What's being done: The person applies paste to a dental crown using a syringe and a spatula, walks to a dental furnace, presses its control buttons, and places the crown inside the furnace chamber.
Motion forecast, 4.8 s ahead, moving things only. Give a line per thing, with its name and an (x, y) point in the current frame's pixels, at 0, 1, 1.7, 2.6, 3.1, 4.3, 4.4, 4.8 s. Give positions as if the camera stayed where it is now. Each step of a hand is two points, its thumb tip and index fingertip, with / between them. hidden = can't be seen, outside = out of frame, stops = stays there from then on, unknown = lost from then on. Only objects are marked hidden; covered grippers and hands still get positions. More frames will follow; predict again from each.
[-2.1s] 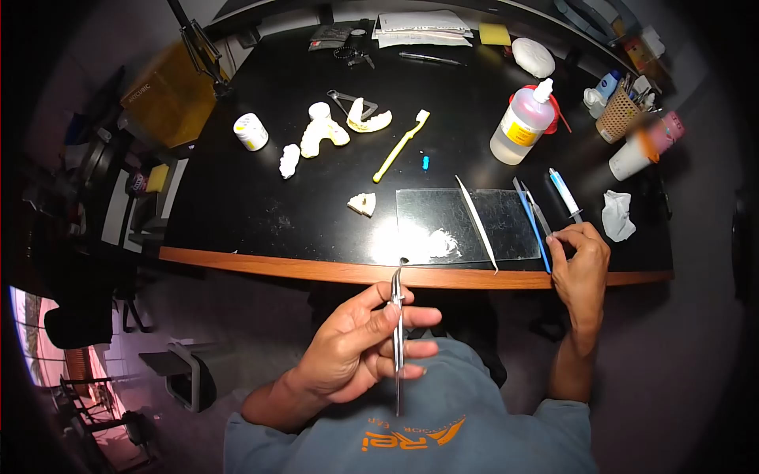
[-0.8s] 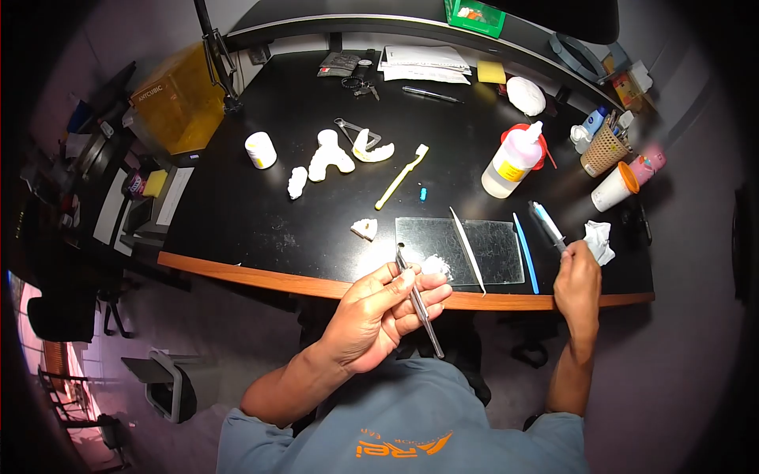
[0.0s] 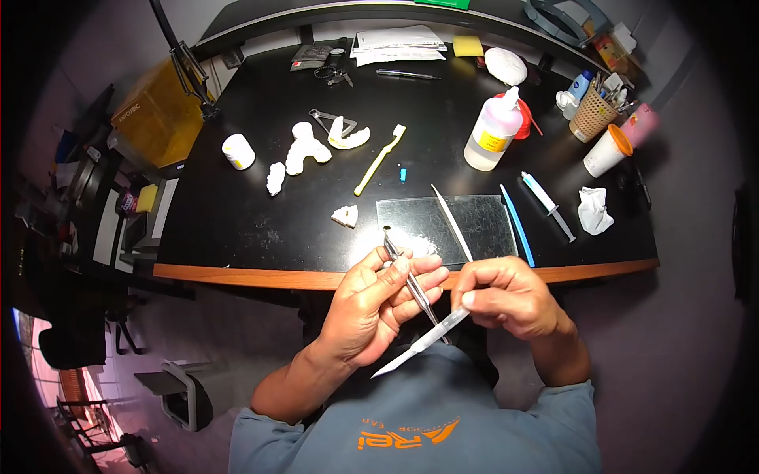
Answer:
curved metal locking tweezers: (416, 289) (395, 301) (315, 283) (272, 234) (308, 247) (326, 205) stops
flat straight metal tweezers: (423, 341) (540, 207) (531, 215) (536, 220) stops
white and blue paste syringe: (547, 205) (547, 205) (547, 205) (544, 192) (398, 266) (381, 232) stops
small dental crown: (387, 228) (375, 231) (343, 251) (298, 215) (336, 234) (354, 191) stops
left hand: (396, 260)/(409, 253) (380, 271)/(392, 259) (313, 269)/(342, 292) (304, 236)/(293, 244) (339, 255)/(339, 256) (350, 238)/(337, 216) stops
right hand: (465, 298)/(458, 312) (570, 226)/(562, 231) (554, 236)/(556, 235) (547, 203)/(556, 203) (411, 279)/(412, 262) (413, 249)/(413, 236) stops

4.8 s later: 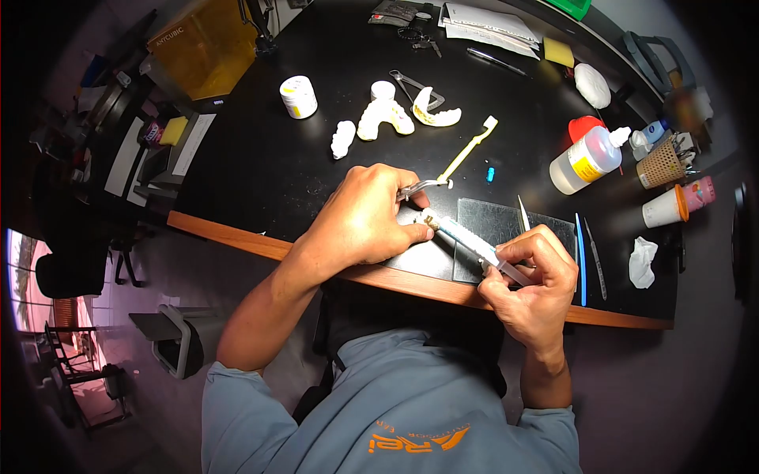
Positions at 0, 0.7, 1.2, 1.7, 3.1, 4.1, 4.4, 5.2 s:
curved metal locking tweezers: (409, 191) (409, 190) (402, 182) (421, 273) (483, 307) (490, 309) (477, 304) (472, 303)
white and blue paste syringe: (476, 246) (475, 246) (627, 248) (609, 256) stops
small plaster tooth model segment: (426, 220) (425, 219) (428, 222) (428, 222) (429, 223) (446, 288) stops
small dental crown: (449, 184) (449, 184) (444, 168) hidden hidden (471, 278) (451, 277) (447, 277)
left hand: (428, 234)/(416, 206) (428, 236)/(415, 206) (421, 206)/(417, 176) (437, 275)/(451, 236) (432, 240)/(435, 185) (442, 304)/(460, 218) (443, 306)/(464, 223) (435, 302)/(460, 225)
right hand: (495, 268)/(503, 257) (497, 269)/(503, 257) (624, 261)/(632, 257) (544, 309)/(553, 299) (473, 319)/(482, 304) (492, 321)/(477, 320) (478, 314)/(468, 310) (475, 313)/(465, 310)

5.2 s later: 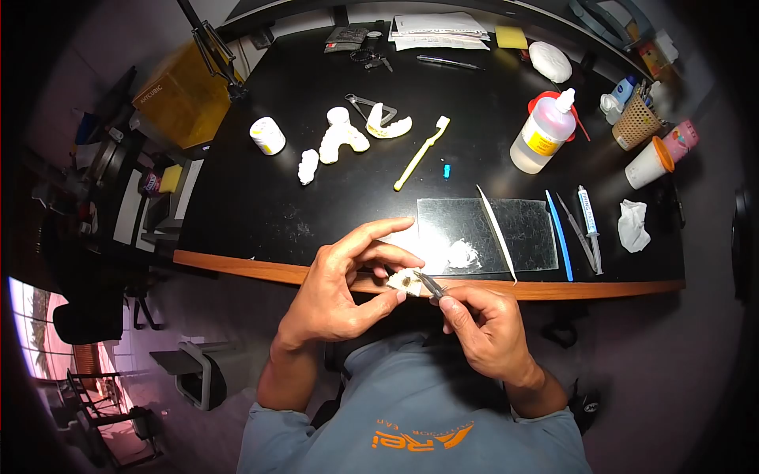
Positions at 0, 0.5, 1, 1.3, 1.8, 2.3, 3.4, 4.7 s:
curved metal locking tweezers: (439, 294) (441, 292) (441, 290) (443, 294) (440, 293) (444, 297) (537, 227) (533, 223)
small plaster tooth model segment: (404, 282) (412, 289) (416, 293) (414, 294) (412, 296) (416, 293) (404, 267) (412, 263)
white double-ended dental spatula: (498, 231) (498, 231) (498, 231) (498, 231) (498, 231) (498, 231) (498, 231) (508, 273)
left hand: (398, 296)/(407, 222) (407, 304)/(402, 224) (413, 309)/(403, 230) (412, 310)/(401, 230) (411, 314)/(399, 235) (415, 309)/(401, 236) (395, 280)/(401, 222) (403, 283)/(408, 221)
right hand: (443, 303)/(434, 301) (447, 301)/(436, 303) (446, 295)/(443, 311) (445, 302)/(443, 321) (444, 301)/(440, 325) (451, 306)/(449, 326) (538, 233)/(545, 226) (499, 285)/(502, 270)

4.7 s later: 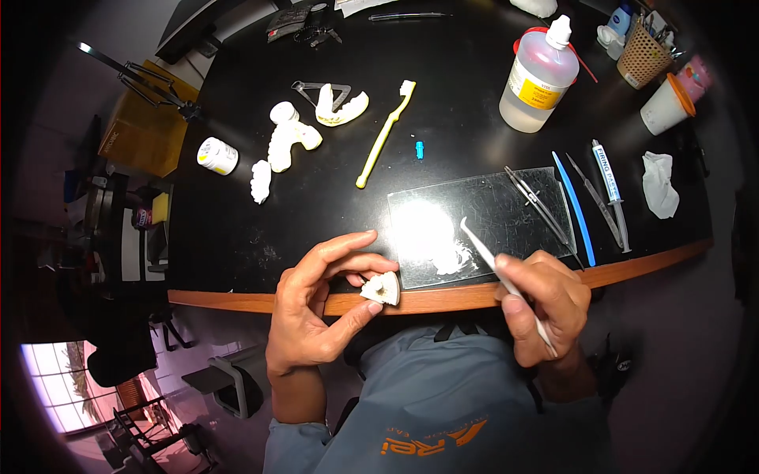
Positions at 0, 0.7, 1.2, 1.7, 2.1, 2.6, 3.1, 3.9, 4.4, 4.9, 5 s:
white double-ended dental spatula: (508, 284) (498, 295) (467, 320) (454, 333) (454, 333) (452, 332) (452, 332) (452, 334) (466, 326) (493, 301) (493, 301)
right hand: (497, 301)/(499, 283) (498, 294)/(494, 286) (469, 325)/(465, 318) (454, 332)/(448, 327) (454, 332)/(447, 327) (453, 332)/(446, 326) (452, 333)/(447, 328) (453, 335)/(447, 330) (470, 329)/(467, 322) (491, 302)/(486, 292) (490, 303)/(485, 294)

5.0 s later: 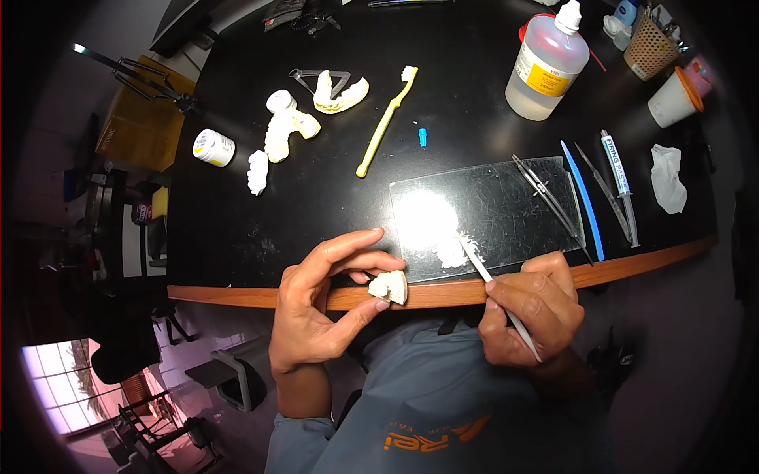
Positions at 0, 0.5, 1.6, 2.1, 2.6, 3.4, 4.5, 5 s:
white double-ended dental spatula: (500, 296) (454, 337) (453, 334) (463, 333) (503, 309) (501, 306) (450, 335) (450, 334)
right hand: (497, 298)/(492, 289) (450, 339)/(449, 335) (451, 335)/(446, 330) (459, 335)/(457, 326) (500, 314)/(497, 303) (500, 309)/(496, 300) (451, 335)/(444, 335) (445, 340)/(442, 333)

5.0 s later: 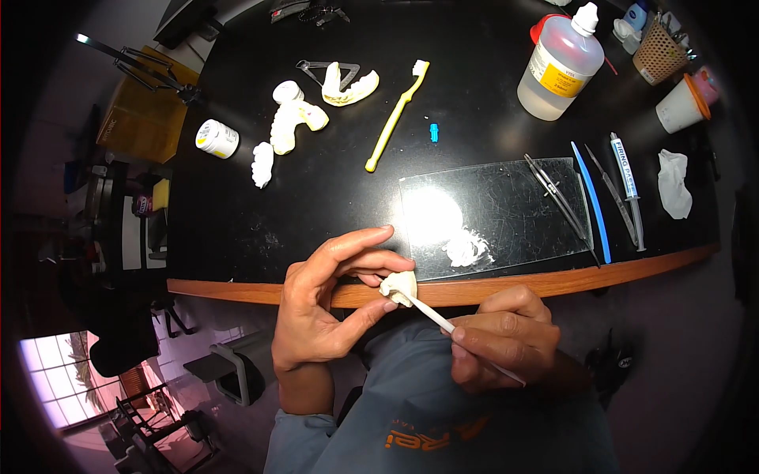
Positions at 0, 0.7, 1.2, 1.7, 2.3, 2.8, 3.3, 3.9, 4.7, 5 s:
white double-ended dental spatula: (460, 335) (459, 334) (460, 335) (462, 339) (514, 308) (511, 309) (465, 334) stops
right hand: (454, 341)/(452, 335) (460, 336)/(453, 331) (456, 341)/(455, 335) (458, 345)/(455, 339) (510, 309)/(510, 299) (503, 314)/(503, 304) (458, 338)/(456, 335) stops

